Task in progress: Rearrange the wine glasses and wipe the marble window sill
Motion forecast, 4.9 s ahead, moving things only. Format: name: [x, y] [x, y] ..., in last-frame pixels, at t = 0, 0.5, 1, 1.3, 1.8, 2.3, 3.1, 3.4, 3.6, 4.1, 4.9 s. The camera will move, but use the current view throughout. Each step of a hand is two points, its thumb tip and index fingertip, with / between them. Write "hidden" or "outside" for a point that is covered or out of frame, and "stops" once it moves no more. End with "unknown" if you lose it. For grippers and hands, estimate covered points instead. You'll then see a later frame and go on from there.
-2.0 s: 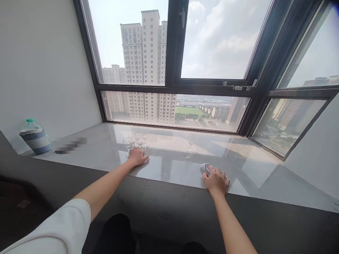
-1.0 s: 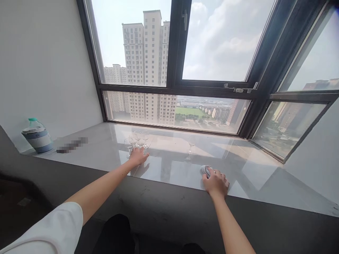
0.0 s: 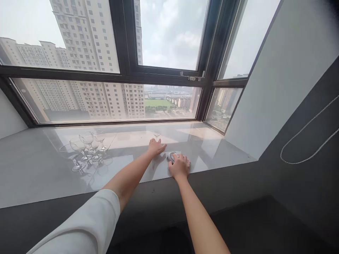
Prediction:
clear wine glass: [157, 137] [152, 140] [115, 151] [96, 153] [91, 155] stops
left hand: [165, 144]/[159, 139] [157, 146]/[155, 143] [121, 160]/[126, 158] [104, 165]/[108, 162] [100, 166]/[103, 164] [100, 166]/[101, 162] [103, 167]/[102, 163] stops

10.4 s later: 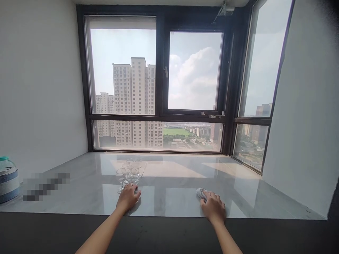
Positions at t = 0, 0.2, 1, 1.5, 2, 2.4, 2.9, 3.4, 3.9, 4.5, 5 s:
small gray cloth: [202, 194] [201, 194] [201, 194] [201, 194] [201, 194] [202, 193] [201, 193] [202, 194] [202, 195] [202, 195] [199, 185]
left hand: [139, 190]/[137, 189] [139, 190]/[137, 189] [138, 190]/[137, 189] [138, 190]/[137, 189] [138, 190]/[137, 189] [138, 190]/[137, 189] [139, 190]/[137, 189] [139, 190]/[137, 189] [140, 190]/[138, 189] [140, 191]/[138, 191] [143, 196]/[142, 194]
right hand: [204, 198]/[203, 192] [204, 199]/[203, 192] [204, 198]/[203, 192] [204, 198]/[203, 191] [205, 198]/[203, 192] [204, 198]/[203, 191] [205, 198]/[203, 191] [205, 199]/[203, 192] [205, 199]/[204, 193] [209, 198]/[210, 186] [199, 189]/[209, 178]

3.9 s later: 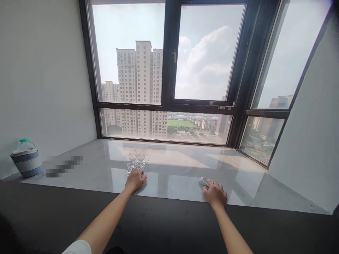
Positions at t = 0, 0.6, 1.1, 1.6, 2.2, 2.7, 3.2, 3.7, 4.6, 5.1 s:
small gray cloth: [204, 183] [204, 182] [202, 174] [140, 161] [138, 163] [138, 163] [137, 164] [137, 164] [148, 171] [173, 180]
left hand: [145, 175]/[143, 174] [146, 176]/[144, 175] [148, 180]/[148, 178] [149, 182]/[149, 178] [149, 182]/[147, 180] [149, 182]/[148, 178] [149, 182]/[147, 179] [150, 183]/[150, 175] [146, 177]/[147, 165] [146, 180]/[149, 172]
right hand: [207, 186]/[206, 181] [211, 186]/[213, 175] [202, 177]/[213, 168] [145, 162]/[141, 150] [134, 160]/[142, 148] [139, 161]/[139, 153] [136, 164]/[136, 157] [135, 162]/[136, 157] [149, 166]/[152, 165] [172, 177]/[173, 169]

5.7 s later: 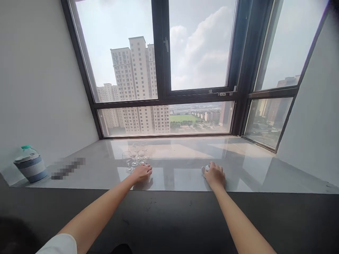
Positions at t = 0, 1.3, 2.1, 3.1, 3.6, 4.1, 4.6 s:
clear wine glass: [144, 157] [187, 152] stops
left hand: [151, 171]/[153, 170] [188, 164]/[187, 159] [133, 163]/[127, 165] [132, 167]/[133, 166] stops

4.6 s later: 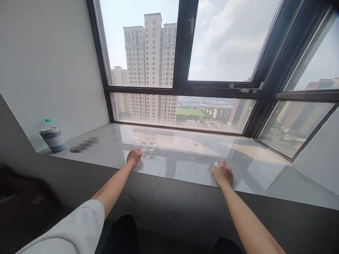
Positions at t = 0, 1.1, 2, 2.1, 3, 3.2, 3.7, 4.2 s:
right hand: [215, 165]/[220, 163] [212, 165]/[217, 165] [211, 165]/[216, 165] stops

